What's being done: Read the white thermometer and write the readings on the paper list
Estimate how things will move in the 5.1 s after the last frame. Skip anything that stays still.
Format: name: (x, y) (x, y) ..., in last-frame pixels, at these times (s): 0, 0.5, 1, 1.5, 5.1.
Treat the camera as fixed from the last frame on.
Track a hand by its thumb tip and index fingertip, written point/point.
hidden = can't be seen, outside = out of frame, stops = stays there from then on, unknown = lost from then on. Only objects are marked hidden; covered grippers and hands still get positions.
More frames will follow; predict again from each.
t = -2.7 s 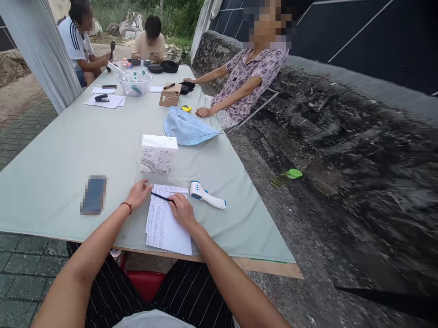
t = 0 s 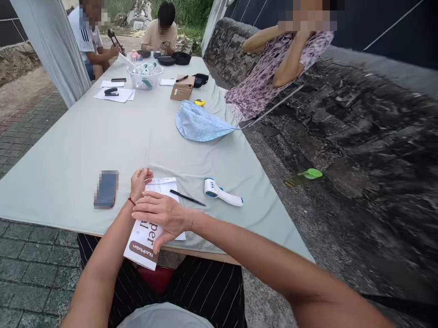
white Super Meal box: (146, 235) (175, 167) (186, 146) (165, 156) (165, 156)
white and blue infrared thermometer: (222, 192) (222, 192) (222, 192) (222, 192) (197, 195)
handwritten paper list: (166, 202) (166, 202) (168, 208) (168, 208) (166, 218)
left hand: (148, 167)/(148, 171) (137, 189)/(136, 187) (154, 186)/(154, 184) (149, 189)/(143, 182) (94, 278)/(89, 271)
right hand: (149, 255)/(132, 220) (173, 182)/(174, 162) (190, 152)/(194, 149) (183, 181)/(185, 168) (192, 203)/(191, 201)

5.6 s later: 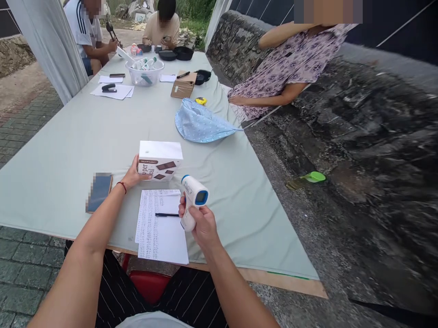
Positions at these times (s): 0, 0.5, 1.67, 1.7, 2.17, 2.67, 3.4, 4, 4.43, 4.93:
white and blue infrared thermometer: (192, 200) (177, 200) (187, 196) (186, 197) (166, 195) (163, 195) (164, 191) stops
left hand: (156, 173)/(148, 153) (150, 186)/(144, 165) (155, 176)/(147, 163) (154, 177)/(146, 164) (150, 179)/(145, 174) (145, 177)/(143, 169) stops
right hand: (187, 205)/(185, 200) (170, 206)/(171, 204) (179, 202)/(176, 196) (178, 202)/(175, 196) (160, 196)/(160, 199) (156, 196)/(157, 198) (157, 192)/(157, 195) stops

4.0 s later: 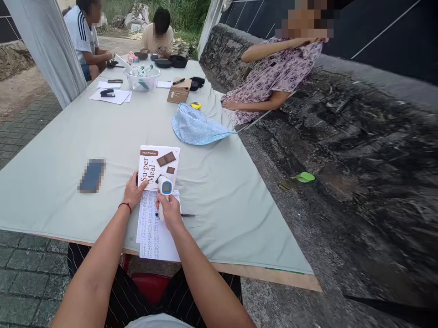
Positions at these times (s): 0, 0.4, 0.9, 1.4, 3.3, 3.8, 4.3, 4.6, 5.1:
white Super Meal box: (158, 167) (158, 167) (158, 167) (159, 167) hidden (150, 157) stops
white and blue infrared thermometer: (164, 192) (164, 192) (164, 192) (164, 192) (207, 192) (209, 199) stops
black pen: (175, 215) (175, 215) (175, 215) (175, 215) (175, 215) (174, 216) (212, 219) (194, 205) (180, 203)
right hand: (157, 194)/(158, 197) (156, 194)/(157, 195) (157, 193)/(157, 196) (156, 193)/(157, 196) (206, 200)/(209, 189) (191, 215)/(185, 209) (193, 212)/(194, 211) (174, 202)/(174, 200) (166, 201)/(166, 202)

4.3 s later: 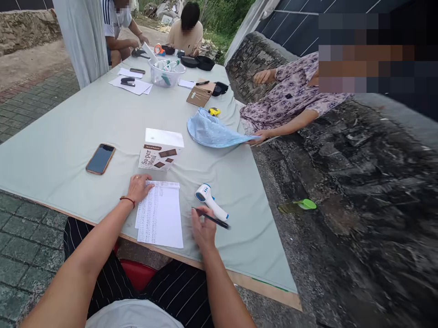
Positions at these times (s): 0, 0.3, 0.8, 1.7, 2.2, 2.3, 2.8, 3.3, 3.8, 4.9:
black pen: (211, 218) (196, 201) (183, 197) (180, 196) (182, 196) (182, 196) (182, 195) stops
left hand: (151, 185)/(151, 181) (150, 182)/(153, 181) (156, 187)/(154, 179) (158, 191)/(154, 179) stops
right hand: (192, 210)/(193, 209) (176, 196)/(176, 195) (168, 195)/(167, 196) stops

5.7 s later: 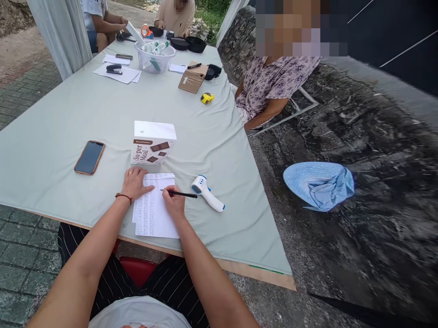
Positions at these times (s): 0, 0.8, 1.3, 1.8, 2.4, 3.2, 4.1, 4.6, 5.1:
white Super Meal box: (153, 143) (152, 146) (151, 147) (153, 153) (155, 153) (154, 152) (152, 146) (154, 143) (160, 145)
white and blue infrared thermometer: (207, 193) (200, 186) (201, 180) (172, 159) (167, 159) (167, 161) (185, 187) (200, 193) (191, 188)
black pen: (180, 193) (176, 204) stops
right hand: (165, 190)/(165, 192) (193, 195)/(202, 182) (195, 181)/(194, 181) (163, 163)/(164, 168) (158, 161)/(157, 165) (158, 162)/(157, 165) (180, 189)/(175, 194) (193, 195)/(187, 196) (191, 195)/(197, 188)

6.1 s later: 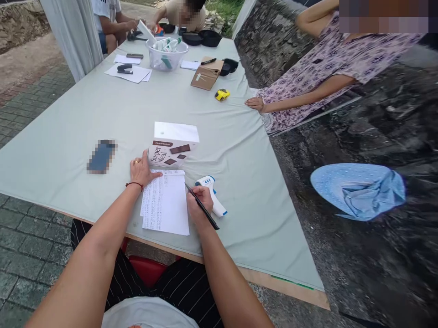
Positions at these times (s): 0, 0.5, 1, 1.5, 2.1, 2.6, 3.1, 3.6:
black pen: (202, 207) (189, 194) (180, 192) stops
right hand: (189, 193)/(190, 192) (177, 188)/(177, 187) (171, 190)/(170, 192) stops

